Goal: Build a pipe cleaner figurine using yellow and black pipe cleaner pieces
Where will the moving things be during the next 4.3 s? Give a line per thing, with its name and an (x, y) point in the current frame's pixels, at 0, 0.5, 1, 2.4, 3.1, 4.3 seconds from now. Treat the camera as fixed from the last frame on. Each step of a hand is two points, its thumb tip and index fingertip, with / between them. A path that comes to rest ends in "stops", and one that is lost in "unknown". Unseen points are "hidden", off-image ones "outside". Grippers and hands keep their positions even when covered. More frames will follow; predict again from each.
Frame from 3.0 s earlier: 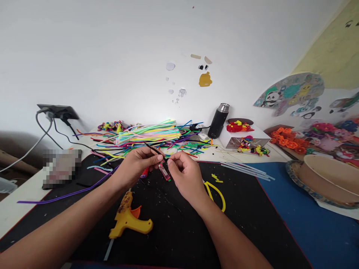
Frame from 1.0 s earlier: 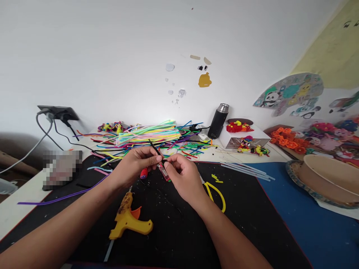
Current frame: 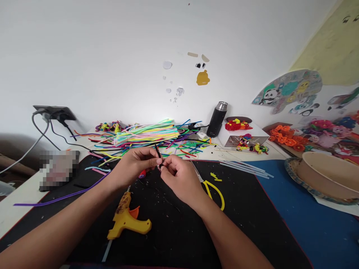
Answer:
black pipe cleaner: (159, 154) (156, 153) (160, 156) (165, 157) (161, 158) (159, 158)
left hand: (164, 161)/(159, 162) (163, 155)/(159, 155) (165, 158)/(161, 157) (166, 159)/(162, 157) (163, 155)/(157, 157) (161, 153)/(156, 157)
right hand: (163, 168)/(164, 171) (163, 160)/(165, 164) (166, 160)/(167, 164) (167, 158)/(169, 162) (163, 160)/(165, 163) (161, 163)/(162, 166)

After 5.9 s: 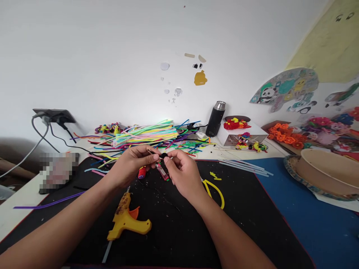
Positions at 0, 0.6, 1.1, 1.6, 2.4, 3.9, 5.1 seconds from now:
black pipe cleaner: (163, 156) (161, 159) (164, 169) (168, 184) (174, 181) stops
left hand: (163, 157)/(160, 155) (161, 158)/(159, 157) (159, 168)/(160, 169) (163, 181)/(164, 185) (171, 180)/(172, 184) (171, 180)/(169, 184) (171, 180)/(169, 184)
right hand: (164, 158)/(165, 161) (163, 161)/(164, 165) (174, 148)/(175, 154) (171, 150)/(172, 156) (166, 151)/(170, 158) (174, 148)/(177, 153) (181, 148)/(183, 152)

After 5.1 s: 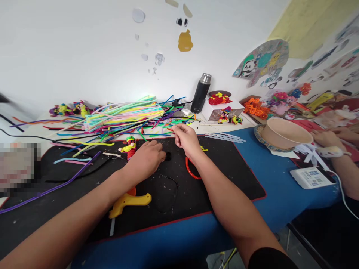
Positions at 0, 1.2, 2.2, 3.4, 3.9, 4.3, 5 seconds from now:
black pipe cleaner: (167, 156) (156, 135) (156, 136) (156, 136) (155, 137) (165, 152) (166, 155)
left hand: (163, 157)/(161, 162) (153, 136)/(155, 131) (156, 137)/(155, 137) (157, 135)/(153, 139) (153, 134)/(147, 136) (163, 148)/(161, 152) (162, 152)/(161, 156)
right hand: (171, 125)/(172, 129) (159, 133)/(162, 137) (157, 135)/(160, 139) (154, 139)/(158, 142) (154, 139)/(159, 142) (167, 125)/(168, 131) (161, 127)/(164, 135)

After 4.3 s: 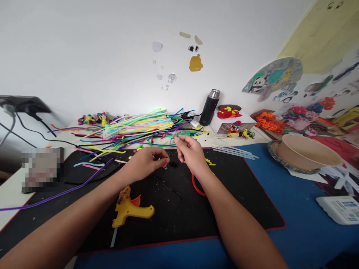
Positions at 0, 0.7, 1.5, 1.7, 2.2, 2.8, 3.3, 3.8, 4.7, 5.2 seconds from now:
black pipe cleaner: (172, 164) (173, 167) (165, 150) (163, 143) (160, 147) (159, 151) (161, 148) (160, 144) (158, 141) (160, 138)
scissors with red and yellow handles: (196, 179) (196, 179) (196, 179) (196, 179) (196, 179) (196, 179) (196, 179) (197, 180) (202, 185) (200, 193)
left hand: (170, 160)/(168, 163) (169, 163)/(168, 167) (159, 146)/(154, 152) (154, 140)/(150, 148) (155, 143)/(153, 148) (157, 151)/(149, 160) (157, 147)/(150, 157) (154, 146)/(151, 152) (152, 144)/(149, 150) (155, 143)/(152, 150)
right hand: (174, 137)/(175, 143) (169, 139)/(171, 146) (170, 140)/(171, 147) (169, 141)/(170, 147) (164, 147)/(166, 151) (163, 153)/(163, 154) (176, 139)/(175, 145) (198, 171)/(199, 168) (202, 175)/(204, 178) (203, 178)/(200, 178)

